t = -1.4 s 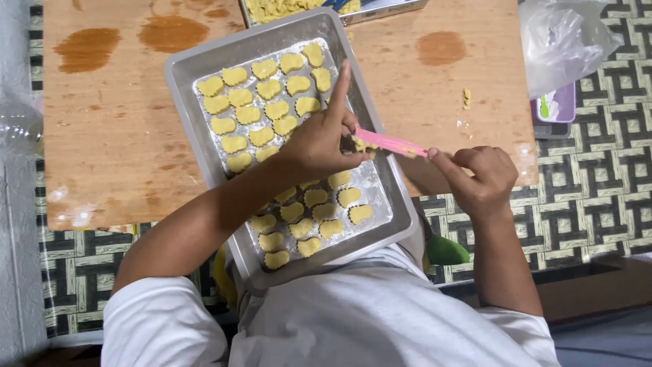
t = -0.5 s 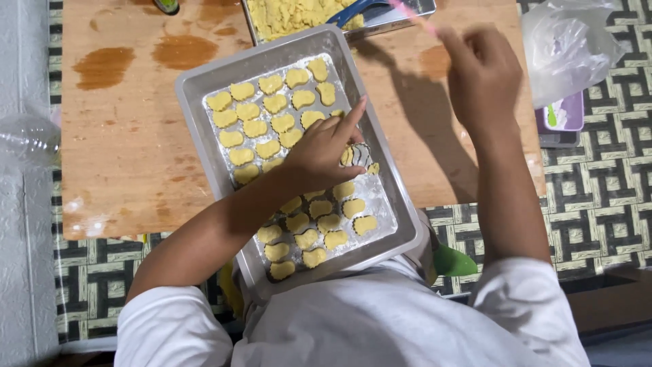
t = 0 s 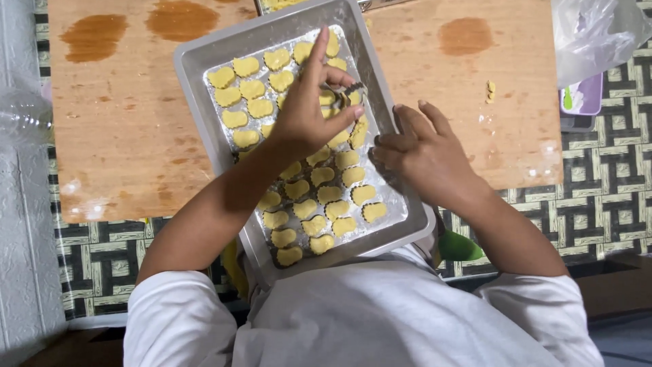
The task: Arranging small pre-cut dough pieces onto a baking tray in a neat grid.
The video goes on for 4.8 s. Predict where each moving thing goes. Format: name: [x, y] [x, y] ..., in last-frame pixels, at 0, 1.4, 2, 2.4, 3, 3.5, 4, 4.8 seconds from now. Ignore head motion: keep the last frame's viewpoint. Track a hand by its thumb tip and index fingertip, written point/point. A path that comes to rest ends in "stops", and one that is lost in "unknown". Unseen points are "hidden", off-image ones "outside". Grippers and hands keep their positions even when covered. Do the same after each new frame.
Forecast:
small fluted metal cookie cutter: [348, 97] [342, 83] [342, 81] [342, 80] [345, 82] [364, 130] [367, 136] hidden
small yellow dough piece: [359, 133] [369, 137] [358, 139] [362, 141] [385, 129] [411, 116] [383, 134] hidden
left hand: [363, 109]/[322, 29] [351, 94]/[307, 23] [350, 92]/[310, 21] [351, 91]/[304, 20] [353, 93]/[303, 20] [376, 151]/[372, 75] [367, 157]/[376, 83] [368, 146]/[368, 73]
right hand: [383, 162]/[377, 150] [371, 145]/[363, 127] [357, 144]/[358, 140] [375, 141]/[371, 131] [369, 151]/[362, 147] [406, 134]/[409, 100] [374, 143]/[377, 125] [371, 130]/[363, 127]

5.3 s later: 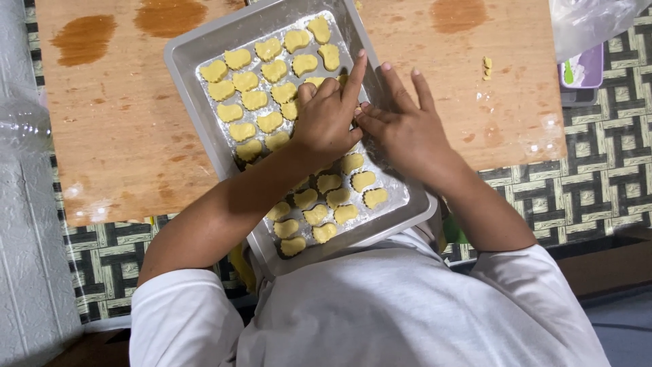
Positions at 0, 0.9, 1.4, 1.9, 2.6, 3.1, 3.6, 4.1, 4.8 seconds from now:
right hand: [373, 144]/[356, 118] [358, 147]/[354, 110] [348, 148]/[349, 116] [348, 143]/[354, 110] [348, 134]/[361, 102] [361, 108]/[360, 110] [359, 101]/[361, 95] [375, 114]/[359, 110] [358, 133]/[351, 105]

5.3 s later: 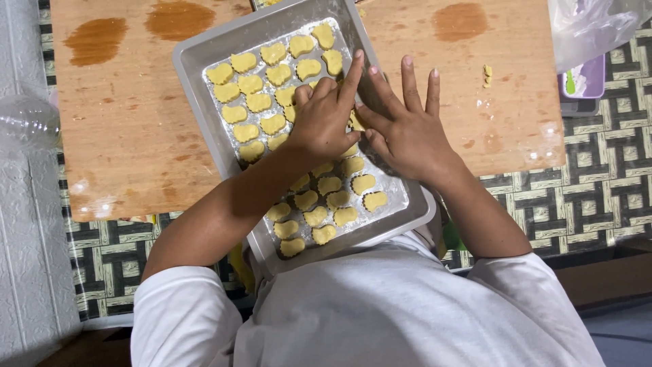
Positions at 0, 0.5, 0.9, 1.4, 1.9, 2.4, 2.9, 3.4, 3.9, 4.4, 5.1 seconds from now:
left hand: [363, 135]/[360, 55] [359, 142]/[367, 53] [363, 140]/[358, 45] [346, 134]/[352, 46] [342, 118]/[344, 45] [347, 101]/[342, 43] [352, 107]/[367, 81] [353, 105]/[365, 71] [352, 108]/[366, 74] [355, 107]/[362, 65] [348, 97]/[354, 54]
right hand: [364, 134]/[354, 108] [363, 125]/[374, 44] [352, 108]/[381, 26] [370, 117]/[377, 51] [371, 118]/[356, 106] [365, 123]/[378, 125] [364, 165]/[356, 131] [356, 155]/[352, 124] [358, 152]/[346, 118] [357, 145]/[349, 119] [350, 148]/[343, 119]

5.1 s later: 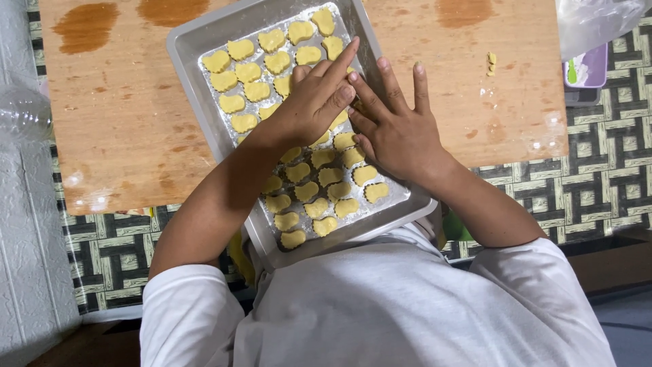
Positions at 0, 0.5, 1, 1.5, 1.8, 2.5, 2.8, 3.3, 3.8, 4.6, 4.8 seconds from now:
left hand: [350, 84]/[356, 40] [350, 86]/[357, 42] [338, 69]/[340, 23] [333, 64]/[332, 17] [333, 64]/[331, 16] [354, 99]/[364, 54] [358, 121]/[368, 63] [369, 125]/[381, 51] [372, 124]/[383, 51] [366, 127]/[372, 49] [365, 126]/[371, 48]
right hand: [351, 138]/[344, 109] [372, 134]/[361, 109] [356, 118]/[351, 107] [353, 116]/[350, 110] [353, 120]/[351, 120] [378, 132]/[365, 111] [387, 133]/[369, 105] [399, 134]/[381, 110] [388, 147]/[379, 124] [368, 141]/[369, 113] [367, 150]/[366, 118]

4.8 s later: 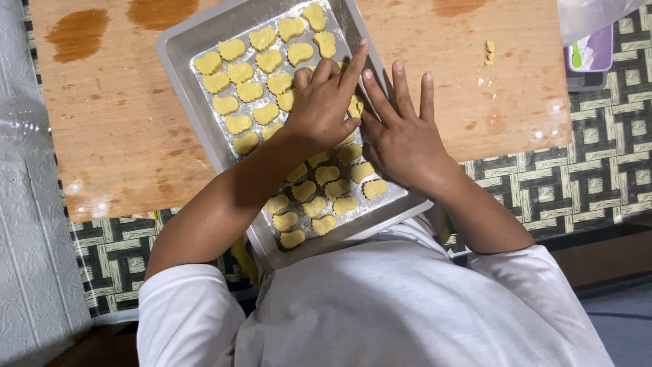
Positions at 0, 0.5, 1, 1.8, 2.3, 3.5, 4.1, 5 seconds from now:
left hand: [361, 121]/[363, 42] [358, 119]/[364, 43] [358, 117]/[366, 42] [361, 121]/[362, 42] [356, 121]/[363, 41] [344, 136]/[367, 82] [328, 116]/[350, 43] [334, 117]/[353, 46]
right hand: [364, 146]/[362, 113] [368, 143]/[358, 105] [365, 138]/[349, 105] [375, 133]/[368, 112] [369, 126]/[358, 104] [369, 129]/[354, 101] [367, 147]/[355, 112] [360, 126]/[360, 83]

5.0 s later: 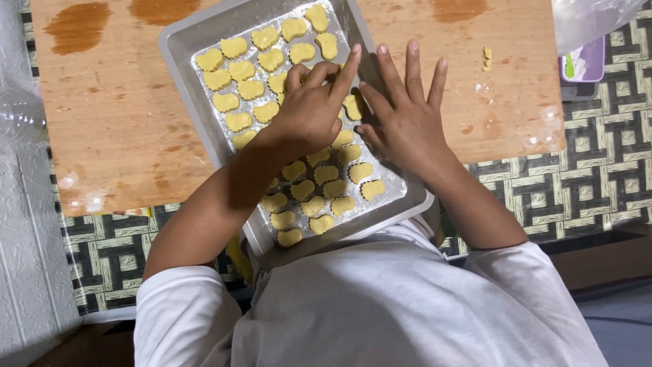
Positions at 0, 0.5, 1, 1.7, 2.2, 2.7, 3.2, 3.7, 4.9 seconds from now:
left hand: [334, 117]/[356, 47] [339, 115]/[353, 39] [335, 118]/[349, 38] [337, 116]/[346, 35] [333, 122]/[357, 45] [336, 126]/[369, 69] [350, 139]/[373, 80] [328, 114]/[353, 49] [328, 114]/[349, 43]
right hand: [360, 127]/[361, 84] [353, 124]/[355, 99] [354, 122]/[355, 100] [352, 123]/[355, 100] [354, 123]/[355, 98] [351, 124]/[354, 74] [344, 116]/[358, 87] [347, 123]/[359, 101] [349, 102]/[343, 98]

